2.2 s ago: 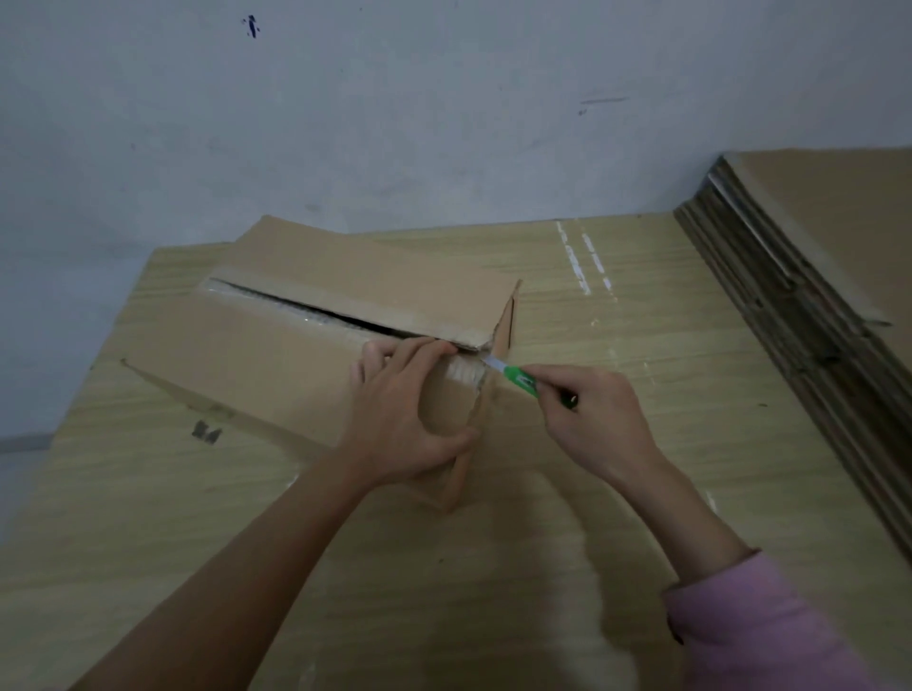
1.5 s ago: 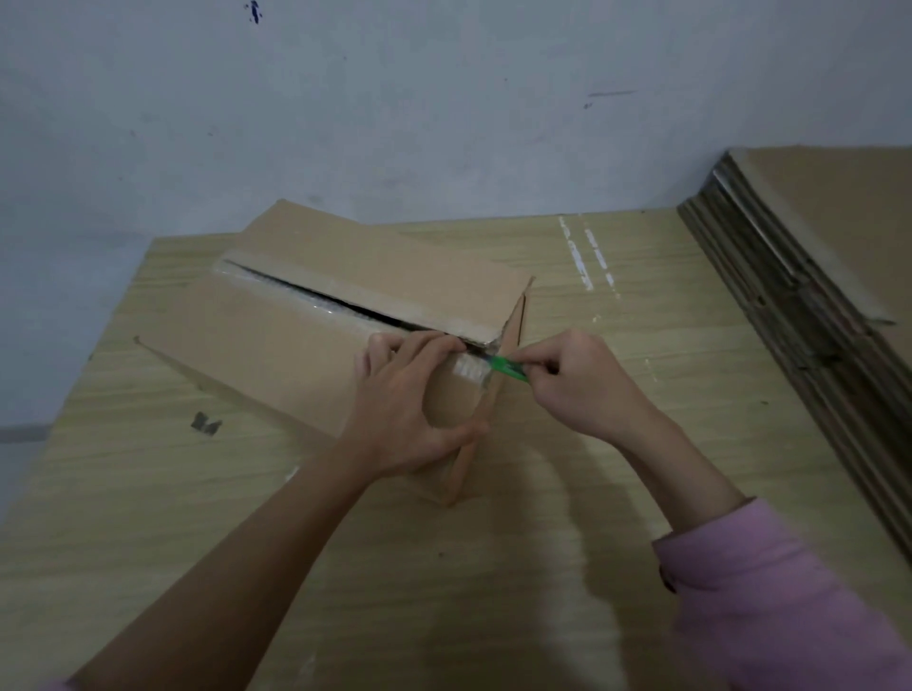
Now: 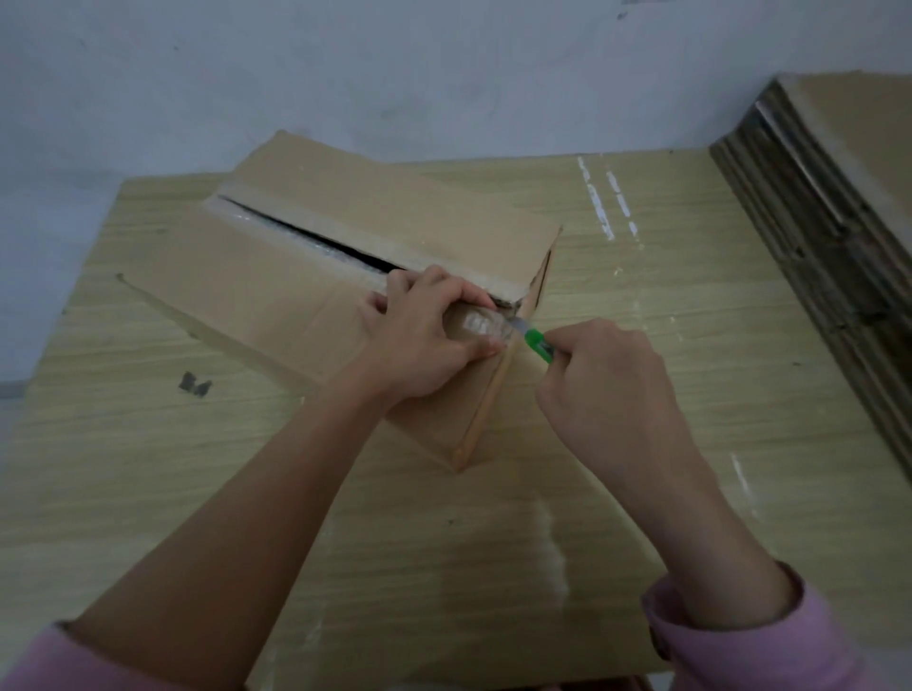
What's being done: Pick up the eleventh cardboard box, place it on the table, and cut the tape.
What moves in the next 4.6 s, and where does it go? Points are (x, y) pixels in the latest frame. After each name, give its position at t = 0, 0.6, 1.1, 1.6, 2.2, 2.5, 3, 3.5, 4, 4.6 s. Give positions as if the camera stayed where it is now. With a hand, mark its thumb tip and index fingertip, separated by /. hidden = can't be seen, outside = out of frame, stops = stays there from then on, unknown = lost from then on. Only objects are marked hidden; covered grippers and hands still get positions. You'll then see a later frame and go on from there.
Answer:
brown taped cardboard box: (349, 278) (350, 276) (347, 276) (349, 278) (349, 275) (351, 276) (350, 279) (347, 277) (352, 276) (369, 274)
green utility knife: (542, 346) (539, 349) (541, 352) (530, 340) (526, 339) (522, 338) (570, 383) (560, 353) (551, 344) (545, 350)
left hand: (506, 335)/(498, 304) (502, 333)/(493, 304) (506, 335)/(495, 303) (502, 336)/(496, 305) (510, 341)/(500, 310) (508, 338)/(500, 307) (515, 338)/(500, 309) (507, 340)/(498, 306) (512, 343)/(502, 308) (523, 345)/(512, 312)
right hand: (559, 353)/(544, 361) (549, 354)/(536, 349) (566, 354)/(547, 352) (550, 349)/(531, 341) (546, 334)/(531, 333) (539, 343)/(533, 331) (566, 408)/(551, 394) (571, 357)/(555, 352) (564, 354)/(581, 396) (556, 360)/(538, 352)

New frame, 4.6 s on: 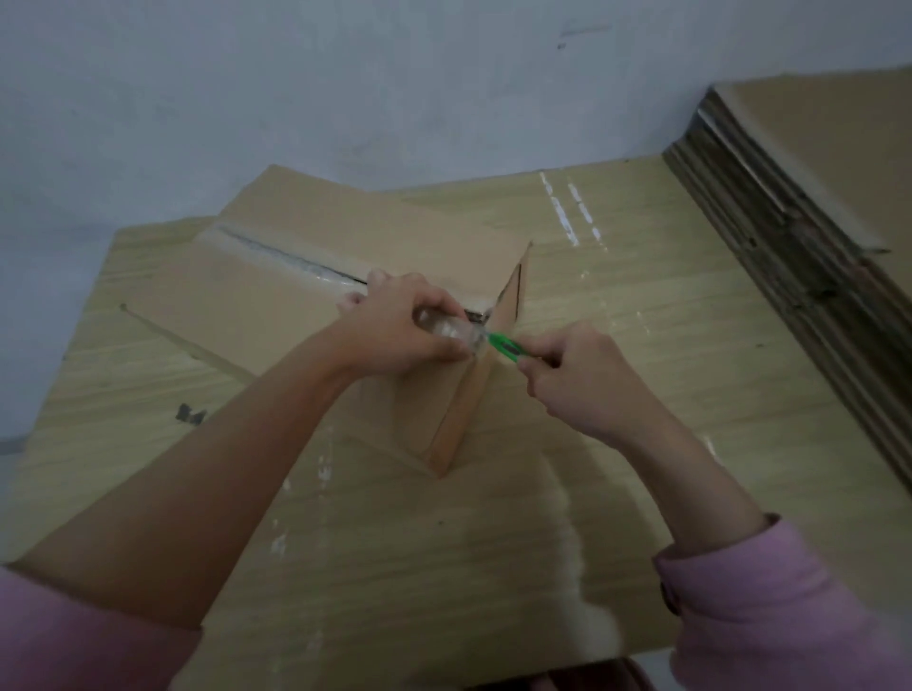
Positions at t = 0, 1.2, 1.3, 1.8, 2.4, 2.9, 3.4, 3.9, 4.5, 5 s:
brown taped cardboard box: (339, 292) (379, 298) (377, 298) (367, 296) (323, 323) (285, 379) (359, 309) (333, 291) stops
green utility knife: (510, 349) (529, 386) (523, 390) (496, 405) (537, 287) (453, 286) (549, 305) (494, 323) (497, 389) (454, 356)
left hand: (487, 345)/(475, 316) (473, 353)/(475, 325) (473, 349)/(476, 323) (479, 348)/(476, 320) (366, 425)/(378, 401) (329, 324)/(250, 294) (371, 304)/(404, 279) (415, 337)/(404, 330) (404, 351)/(409, 327) (405, 348)/(408, 324)
right hand: (520, 357)/(504, 352) (533, 391)/(517, 395) (523, 400)/(512, 422) (491, 421)/(488, 448) (486, 301)/(520, 298) (428, 290)/(425, 283) (498, 326)/(530, 343) (458, 317)/(472, 327) (481, 380)/(488, 386) (462, 387)/(467, 374)

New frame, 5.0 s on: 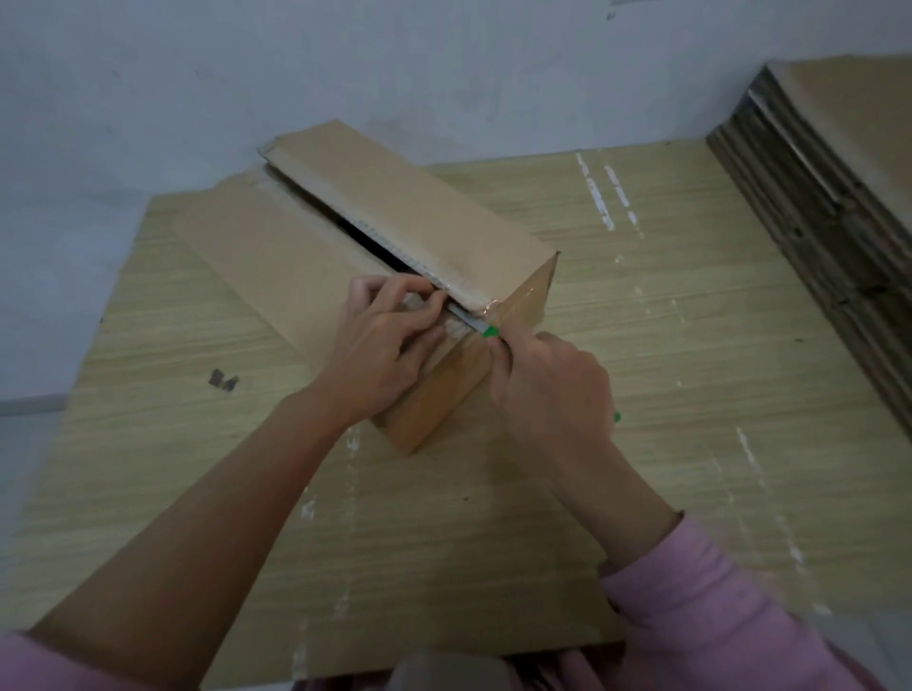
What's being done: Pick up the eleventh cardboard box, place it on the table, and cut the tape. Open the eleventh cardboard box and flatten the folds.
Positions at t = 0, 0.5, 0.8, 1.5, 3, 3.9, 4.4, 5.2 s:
brown taped cardboard box: (370, 268) (371, 268) (371, 265) (365, 265) (380, 265) (353, 281) (177, 234) (184, 311)
green utility knife: (493, 333) (499, 322) (526, 334) (489, 356) (594, 427) stops
left hand: (445, 323)/(445, 300) (448, 320)/(450, 275) (462, 333)/(465, 288) (446, 358)/(450, 306) (478, 335)/(452, 258) (368, 355)/(305, 284) (331, 265)/(306, 187) (33, 266)/(12, 211)
right hand: (497, 365)/(504, 353) (514, 334)/(514, 325) (535, 325)/(542, 350) (504, 333)/(503, 377) (544, 362)/(527, 332) (523, 237)/(554, 130) (351, 139)/outside (344, 310)/(291, 216)

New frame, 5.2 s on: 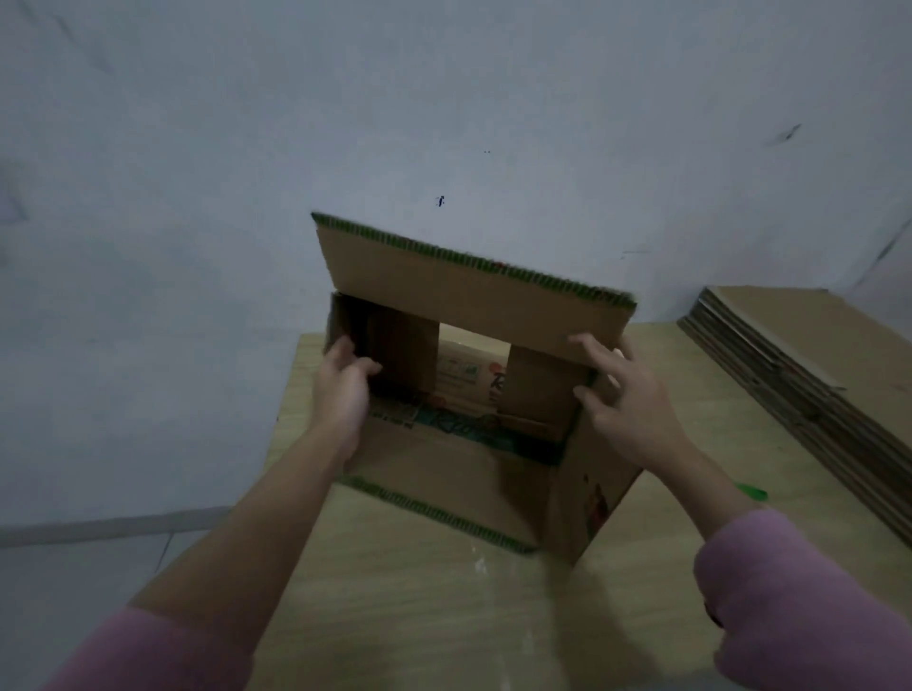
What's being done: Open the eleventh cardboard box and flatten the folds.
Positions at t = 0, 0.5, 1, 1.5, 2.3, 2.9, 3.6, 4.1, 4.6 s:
brown taped cardboard box: (470, 392) (453, 394) (462, 395) (449, 365) (440, 381) (520, 372) (510, 384) (503, 399) (495, 416)
left hand: (372, 364)/(346, 334) (377, 330)/(348, 301) (464, 342)/(438, 319) (496, 404)/(483, 359) (443, 327)/(454, 311) (596, 356)/(579, 329) (530, 379)/(520, 371) (453, 360)/(394, 341) (475, 362)/(445, 347)
right hand: (581, 390)/(565, 343) (586, 360)/(581, 359) (526, 377)/(556, 369) (493, 406)/(493, 395) (468, 372)/(473, 382) (613, 298)/(597, 322) (571, 319)/(561, 312) (550, 361)/(564, 328) (495, 370)/(501, 356)

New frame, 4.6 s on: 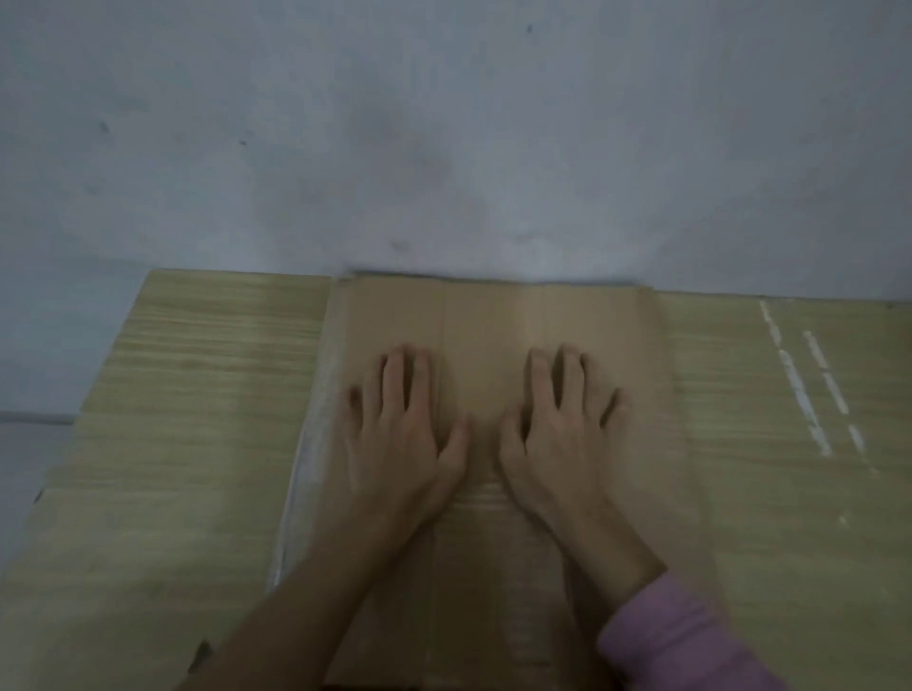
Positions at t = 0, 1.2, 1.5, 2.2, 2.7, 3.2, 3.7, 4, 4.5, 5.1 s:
brown taped cardboard box: (484, 534) (488, 670) (491, 674) outside outside outside outside outside outside outside
left hand: (463, 412)/(416, 344) (406, 656)/(387, 531) (357, 632)/(273, 563) (226, 665)/(198, 599) outside/(663, 634) outside outside outside outside unknown
right hand: (511, 412)/(535, 362) (583, 639)/(631, 557) (596, 667)/(681, 608) outside outside unknown

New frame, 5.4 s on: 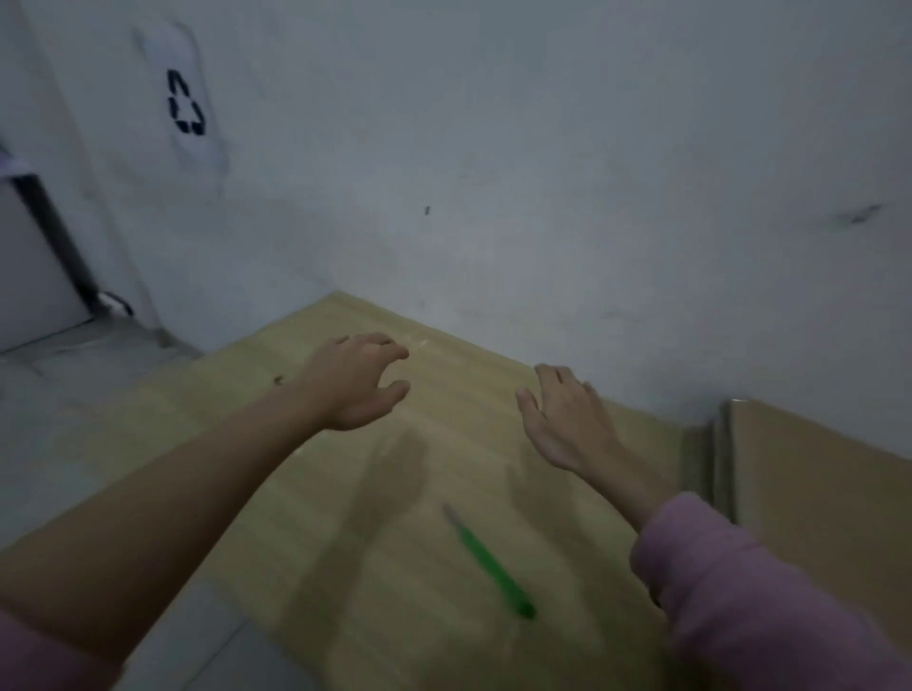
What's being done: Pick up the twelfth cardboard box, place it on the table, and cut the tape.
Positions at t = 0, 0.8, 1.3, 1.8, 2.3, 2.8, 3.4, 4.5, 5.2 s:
brown cardboard box: hidden hidden (281, 445) (281, 445) (281, 445) (275, 462) (245, 437) (124, 233) (294, 354)
left hand: (414, 373)/(413, 338) (158, 340)/(168, 334) (125, 306)/(137, 303) (100, 294)/(122, 300) (197, 403)/(207, 402) (257, 443)/(259, 435) (236, 416)/(238, 417) (129, 208)/(153, 229) (286, 331)/(300, 327)
right hand: (521, 386)/(535, 376) (232, 342)/(246, 340) (127, 310)/(153, 322) (151, 339)/(164, 343) (246, 428)/(252, 420) (293, 452)/(318, 454) (252, 428)/(275, 442) (75, 214)/(170, 226) (284, 318)/(382, 314)

